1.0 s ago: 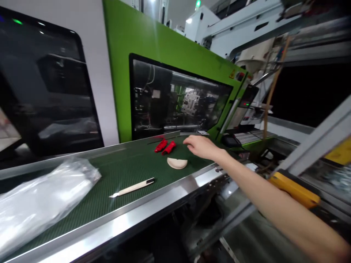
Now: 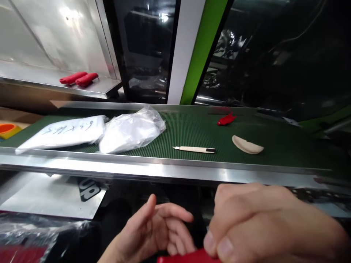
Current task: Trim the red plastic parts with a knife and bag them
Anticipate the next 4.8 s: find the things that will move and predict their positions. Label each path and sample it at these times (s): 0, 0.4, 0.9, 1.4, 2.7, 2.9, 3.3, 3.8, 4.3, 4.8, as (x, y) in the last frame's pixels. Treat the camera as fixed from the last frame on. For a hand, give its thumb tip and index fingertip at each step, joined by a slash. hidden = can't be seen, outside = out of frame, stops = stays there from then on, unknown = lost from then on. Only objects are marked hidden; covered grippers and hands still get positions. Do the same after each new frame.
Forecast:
red plastic handle shell: (186, 258) (152, 239) (139, 247) (140, 258) outside outside outside (141, 244) (135, 222) (140, 255)
craft knife with cream handle: (194, 149) (191, 150) (198, 140) (165, 194) (165, 201) (164, 202) (165, 207) (158, 248) outside (178, 212)
left hand: (159, 196)/(195, 223) (144, 201)/(167, 198) (131, 205)/(141, 218) (126, 216)/(142, 219) (132, 221)/(145, 224) (132, 222)/(145, 224) (133, 219)/(148, 224) (128, 206)/(139, 209) (121, 194)/(136, 200) (150, 249)/(147, 230)

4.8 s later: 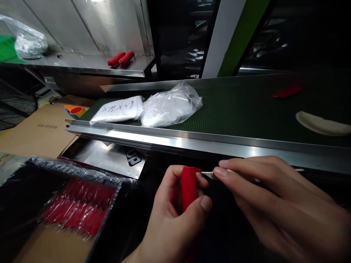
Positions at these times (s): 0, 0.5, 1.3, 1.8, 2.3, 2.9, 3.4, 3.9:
red plastic handle shell: (189, 201) (191, 195) (194, 210) (195, 218) (200, 224) (196, 228) (180, 184) (199, 122)
craft knife with cream handle: (225, 175) (225, 171) (214, 177) (222, 180) (229, 178) (218, 196) (207, 213) (309, 137)
left hand: (211, 192)/(200, 181) (215, 193)/(205, 184) (203, 191)/(210, 186) (199, 188)/(213, 190) (201, 188)/(219, 193) (196, 191)/(220, 208) (174, 156)/(189, 155) (215, 98)/(207, 94)
right hand: (238, 185)/(215, 173) (235, 182)/(213, 168) (233, 187)/(214, 179) (239, 191)/(221, 180) (237, 191)/(218, 182) (251, 186)/(235, 175) (230, 223)/(211, 213) (283, 143)/(284, 125)

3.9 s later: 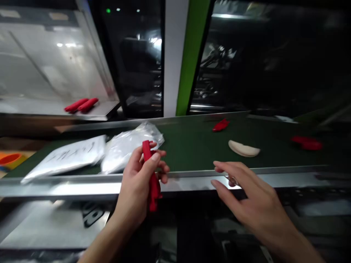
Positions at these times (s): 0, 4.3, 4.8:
red plastic handle shell: (151, 176) (191, 150) (191, 150)
red plastic handle shell: (220, 126) (209, 131) outside
craft knife with cream handle: (231, 179) (228, 139) (179, 244)
right hand: (220, 185)/(215, 170) (210, 142)/(204, 133) (196, 256)/(171, 236)

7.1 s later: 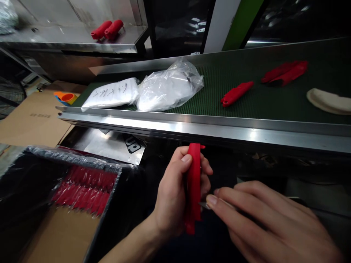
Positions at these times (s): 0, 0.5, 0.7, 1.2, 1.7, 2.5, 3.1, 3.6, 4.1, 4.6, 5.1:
red plastic handle shell: (193, 188) (192, 171) (199, 174) (207, 180) (220, 185) (215, 202) (227, 190) (216, 189) (205, 192) (209, 194) (209, 215)
craft knife with cream handle: (211, 205) (253, 215) (234, 191) (233, 196) (235, 203) (231, 208) (234, 239) (242, 198) (232, 171) (249, 174) (235, 177)
left hand: (189, 154)/(200, 160) (186, 140)/(195, 142) (196, 149)/(199, 144) (220, 173)/(191, 138) (200, 164)/(201, 146) (196, 150)/(197, 169) (192, 150)/(205, 164) (209, 158)/(205, 154) (226, 183)/(212, 163) (230, 189)/(218, 168) (228, 195)/(226, 180)
right hand: (232, 214)/(209, 203) (222, 205)/(217, 184) (208, 193)/(206, 194) (221, 189)/(218, 194) (232, 187)/(224, 189) (225, 200)/(219, 205) (232, 191)/(228, 202) (224, 195)/(223, 205) (245, 188)/(235, 168) (241, 187)/(229, 171) (251, 192)/(236, 179)

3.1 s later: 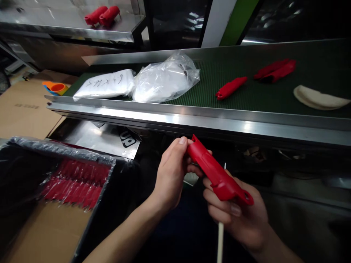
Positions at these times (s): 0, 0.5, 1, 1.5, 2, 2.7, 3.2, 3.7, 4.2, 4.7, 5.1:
red plastic handle shell: (217, 172) (207, 173) (197, 174) (200, 176) (199, 192) (197, 204) (192, 217) (206, 231) (197, 217) (210, 219) (186, 191)
craft knife with cream handle: (222, 216) (230, 180) (224, 154) (239, 156) (227, 158) (237, 152) (244, 164) (268, 146) (236, 174) (234, 162) (234, 183)
left hand: (185, 135)/(198, 149) (201, 143)/(198, 141) (216, 165)/(205, 149) (220, 169)/(209, 153) (217, 174)/(217, 162) (202, 167)/(228, 166) (198, 176)/(241, 199) (224, 211)/(253, 236) (208, 181)/(231, 190) (216, 194)/(234, 191) (190, 157)/(212, 155)
right hand: (222, 174)/(218, 184) (214, 177)/(213, 188) (234, 170)/(225, 151) (230, 170)/(219, 154) (239, 173)/(225, 159) (245, 166)/(240, 151) (243, 179)/(227, 171) (262, 164)/(248, 151) (246, 188)/(227, 175) (245, 179)/(234, 163) (245, 197)/(234, 185)

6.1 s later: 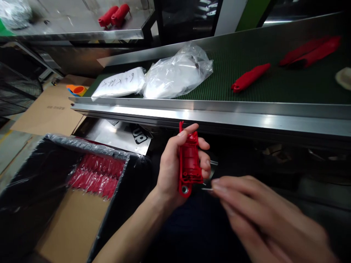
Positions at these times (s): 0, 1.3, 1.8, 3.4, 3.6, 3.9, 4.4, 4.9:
red plastic handle shell: (189, 161) (161, 166) (155, 168) hidden (202, 172) (188, 172) (185, 160) (179, 157)
craft knife with cream handle: (215, 191) (226, 110) (235, 119) stops
small clear plastic bag: hidden hidden hidden (182, 164) (179, 155) (170, 150) (169, 146) (162, 144)
left hand: (185, 132)/(200, 126) (158, 145)/(166, 141) (156, 155)/(164, 150) (171, 161)/(166, 147) (169, 154)/(167, 155) (168, 158)/(171, 159) (171, 167)/(173, 166) (162, 162)/(163, 160)
right hand: (234, 204)/(217, 192) (232, 117)/(219, 106) (173, 84)/(177, 81) unknown

